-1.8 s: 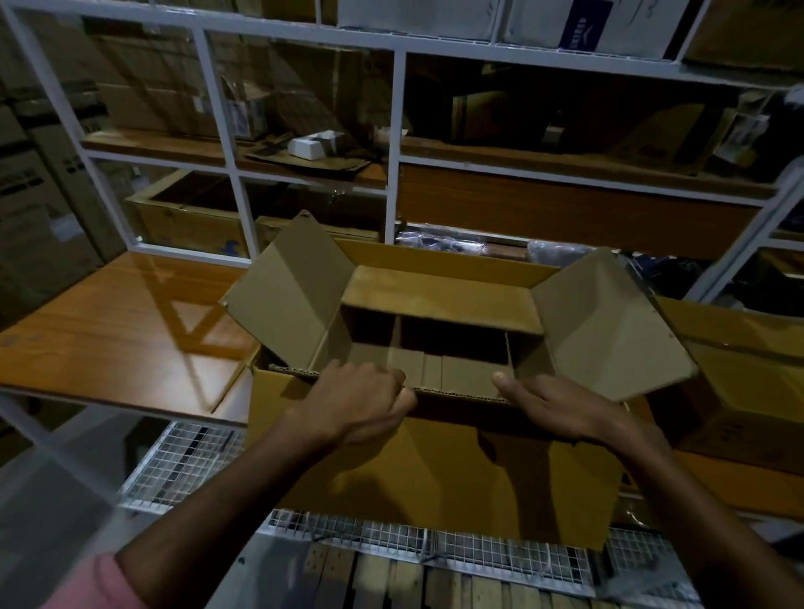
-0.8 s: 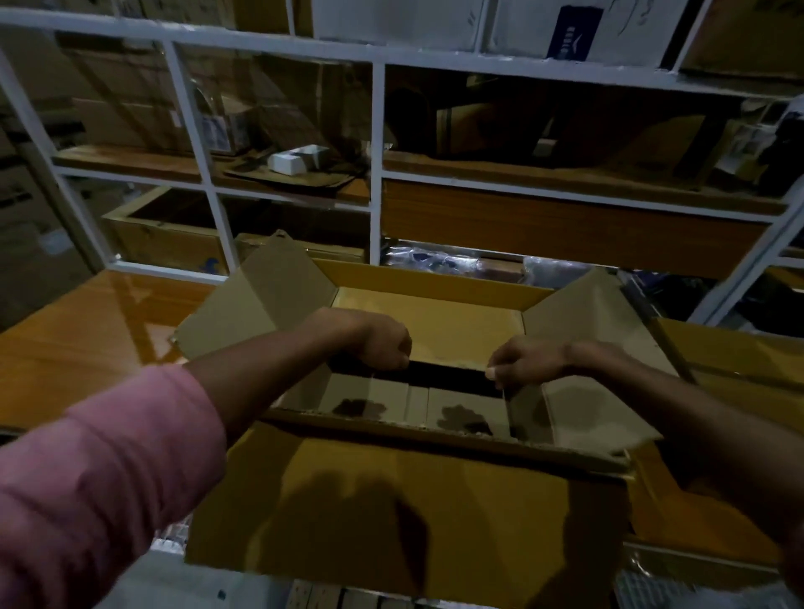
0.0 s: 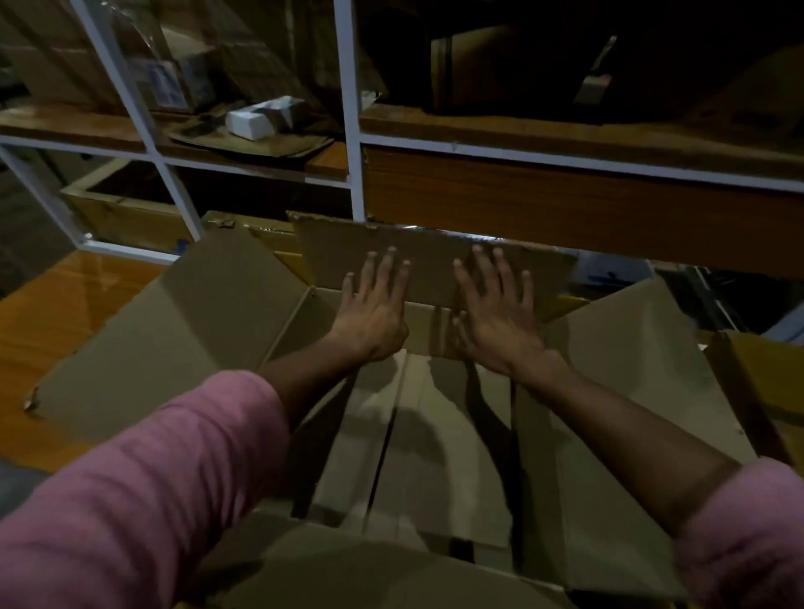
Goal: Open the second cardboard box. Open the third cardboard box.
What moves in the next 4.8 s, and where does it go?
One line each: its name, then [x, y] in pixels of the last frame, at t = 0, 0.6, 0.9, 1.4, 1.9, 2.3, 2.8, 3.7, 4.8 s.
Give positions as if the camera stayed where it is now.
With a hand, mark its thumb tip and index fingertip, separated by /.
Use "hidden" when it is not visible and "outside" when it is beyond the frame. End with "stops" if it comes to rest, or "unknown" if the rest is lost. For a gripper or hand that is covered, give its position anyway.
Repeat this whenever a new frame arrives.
medium plain brown cardboard box: [402, 427] [404, 431] [406, 434] [405, 430] [416, 418] [398, 377] stops
small Eveready cardboard box with printed tape: [773, 396] [773, 396] [773, 396] [773, 396] [773, 396] [773, 396] [773, 396] outside [796, 461]
left hand: [409, 318]/[406, 260] [404, 327]/[403, 265] [405, 315]/[408, 262] [416, 300]/[411, 238] [422, 297]/[418, 269] [485, 322]/[475, 282] [801, 480]/[775, 378] outside outside
right hand: [454, 317]/[461, 259] [454, 289]/[468, 245] [458, 296]/[464, 260] [471, 282]/[479, 243] [463, 286]/[464, 259] [500, 302]/[501, 266] outside outside outside

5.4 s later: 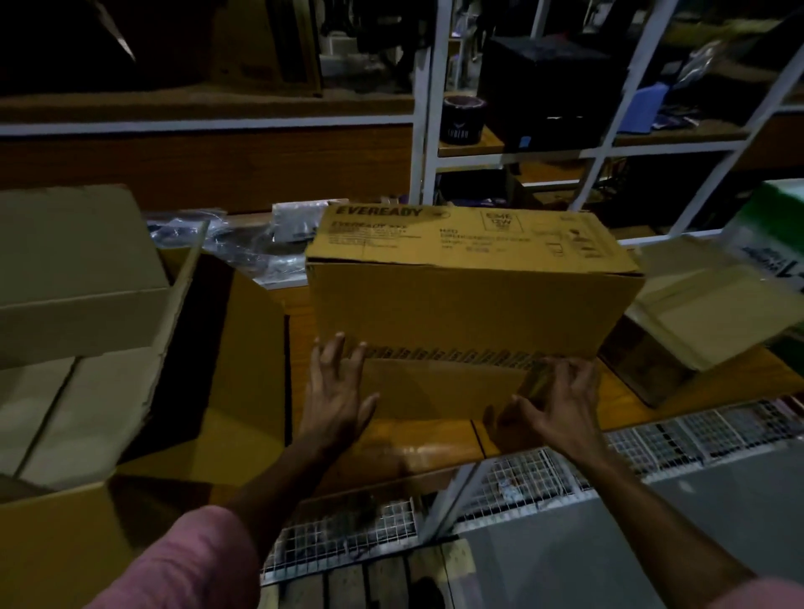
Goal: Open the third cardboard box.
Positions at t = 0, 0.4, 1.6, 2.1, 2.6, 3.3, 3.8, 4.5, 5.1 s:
small Eveready cardboard box with printed tape: [465, 314] [459, 322] [473, 315] [445, 351] [438, 332] [441, 330] [440, 345] [450, 345] [449, 347]
left hand: [376, 397]/[360, 346] [396, 370]/[368, 301] [401, 291]/[364, 234] [402, 430]/[380, 392] [403, 362]/[376, 355] [422, 279]/[399, 282] [437, 398]/[435, 391] [458, 405]/[456, 379] [423, 386]/[416, 383]
right hand: [512, 400]/[548, 364] [505, 355]/[538, 298] [560, 276]/[585, 233] [529, 409]/[539, 391] [495, 367]/[496, 346] [455, 257]/[464, 274] [447, 394]/[447, 391] [452, 399]/[457, 362] [481, 364]/[502, 329]

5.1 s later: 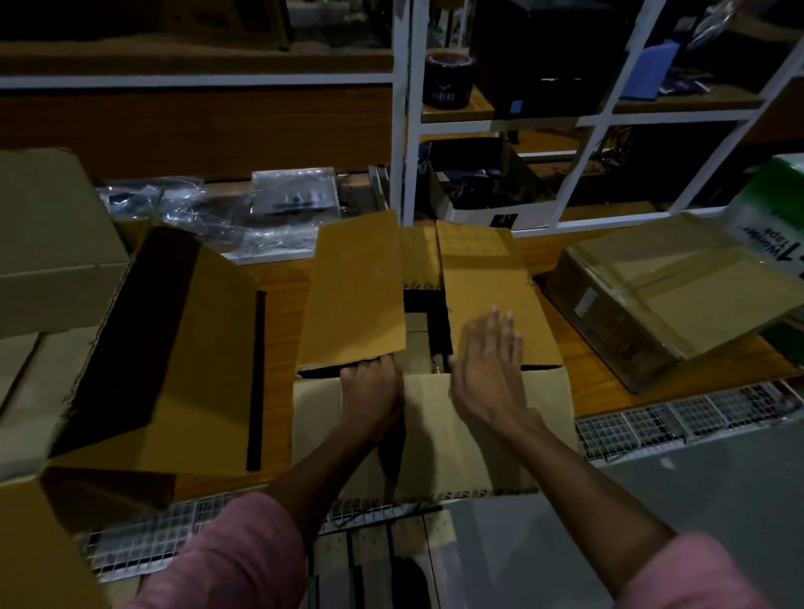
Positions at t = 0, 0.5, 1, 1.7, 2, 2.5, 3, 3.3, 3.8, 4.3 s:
small Eveready cardboard box with printed tape: [427, 329] [426, 336] [429, 336] [417, 343] [408, 344] [426, 344] [431, 341] [431, 342] [432, 350] [422, 353]
left hand: [395, 371]/[388, 367] [407, 387]/[375, 367] [420, 371]/[411, 318] [454, 394]/[427, 383] [450, 387]/[430, 380] [436, 384]/[423, 384] [390, 390]/[380, 387] [345, 389]/[341, 388] [346, 402]/[351, 392] [417, 465]/[420, 423]
right hand: [455, 350]/[480, 313] [423, 385]/[415, 377] [450, 354]/[482, 306] [510, 360]/[531, 328] [459, 383]/[450, 376] [499, 374]/[486, 368] [431, 388]/[412, 399] [453, 386]/[450, 399] [447, 400]/[499, 367] [505, 414]/[514, 354]

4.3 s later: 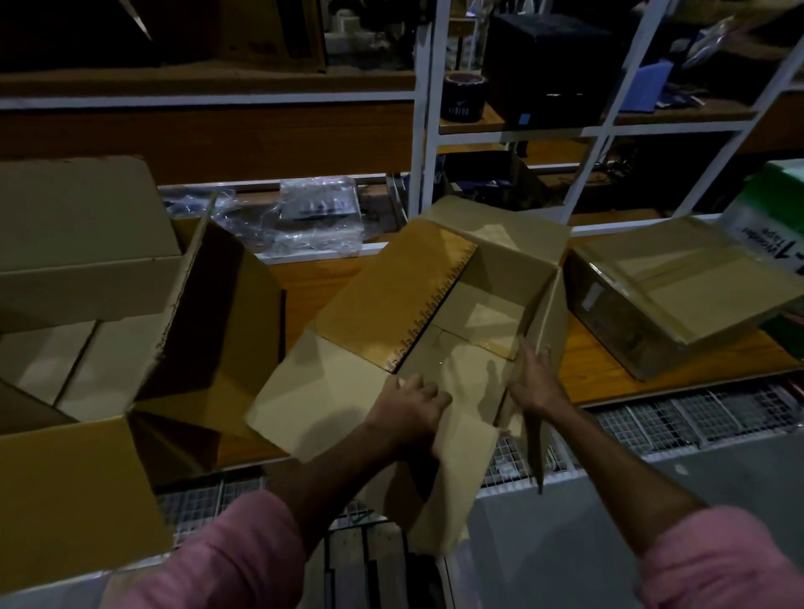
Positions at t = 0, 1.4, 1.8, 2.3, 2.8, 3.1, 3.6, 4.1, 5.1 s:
small Eveready cardboard box with printed tape: [440, 333] [431, 389] [433, 354] [451, 331] [469, 332] [463, 341] [449, 363] [447, 349] [460, 350]
left hand: [436, 429]/[438, 394] [503, 496]/[476, 463] [512, 405]/[503, 364] [504, 331]/[484, 302] [481, 311]/[467, 284] [482, 325]/[465, 303] [438, 436]/[419, 407] [387, 410]/[375, 359] [382, 401]/[359, 375]
right hand: [516, 389]/[524, 336] [572, 459]/[540, 440] [571, 395]/[553, 380] [550, 330]/[531, 329] [545, 334]/[534, 321] [564, 349]/[557, 350] [474, 440]/[477, 420] [478, 446]/[503, 422] [514, 464]/[545, 453]

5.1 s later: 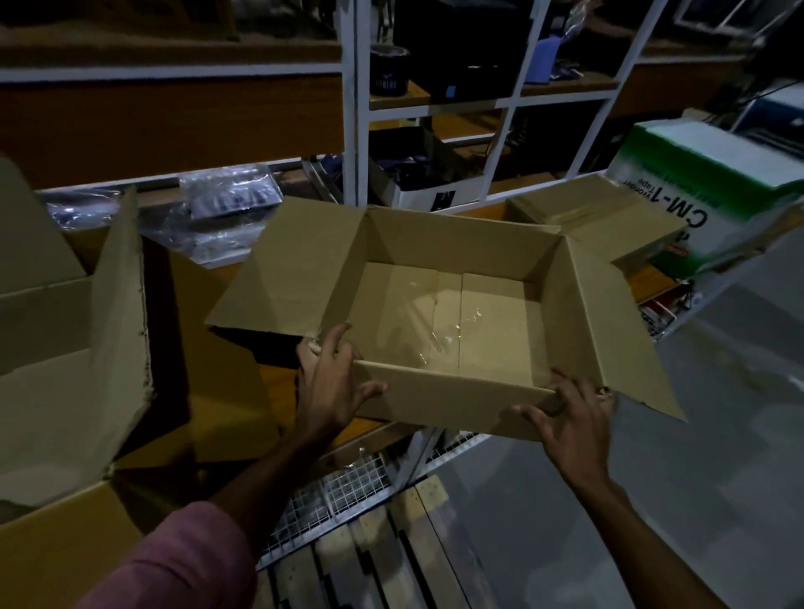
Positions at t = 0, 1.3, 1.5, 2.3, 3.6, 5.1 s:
small Eveready cardboard box with printed tape: [452, 320] hidden hidden outside outside outside
right hand: [520, 411]/[544, 394] [110, 294]/[265, 83] outside outside outside outside

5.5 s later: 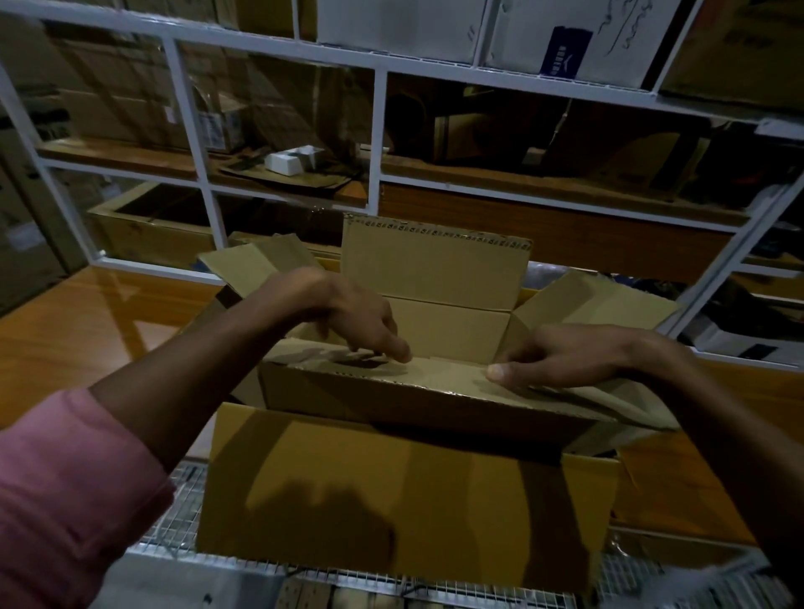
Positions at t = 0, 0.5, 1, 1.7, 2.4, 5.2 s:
small Eveready cardboard box with printed tape: [421, 355] [421, 365] [430, 344] [425, 337] [422, 341] [419, 381]
left hand: [413, 354]/[397, 356] [402, 403]/[417, 364] [411, 298]/[419, 304] [413, 290]/[421, 292] [404, 322]/[396, 318] unknown
right hand: [492, 367]/[501, 395] [494, 430]/[461, 374] [481, 296]/[487, 320] [483, 286]/[501, 319] [468, 333]/[472, 343] [456, 397]/[451, 379]

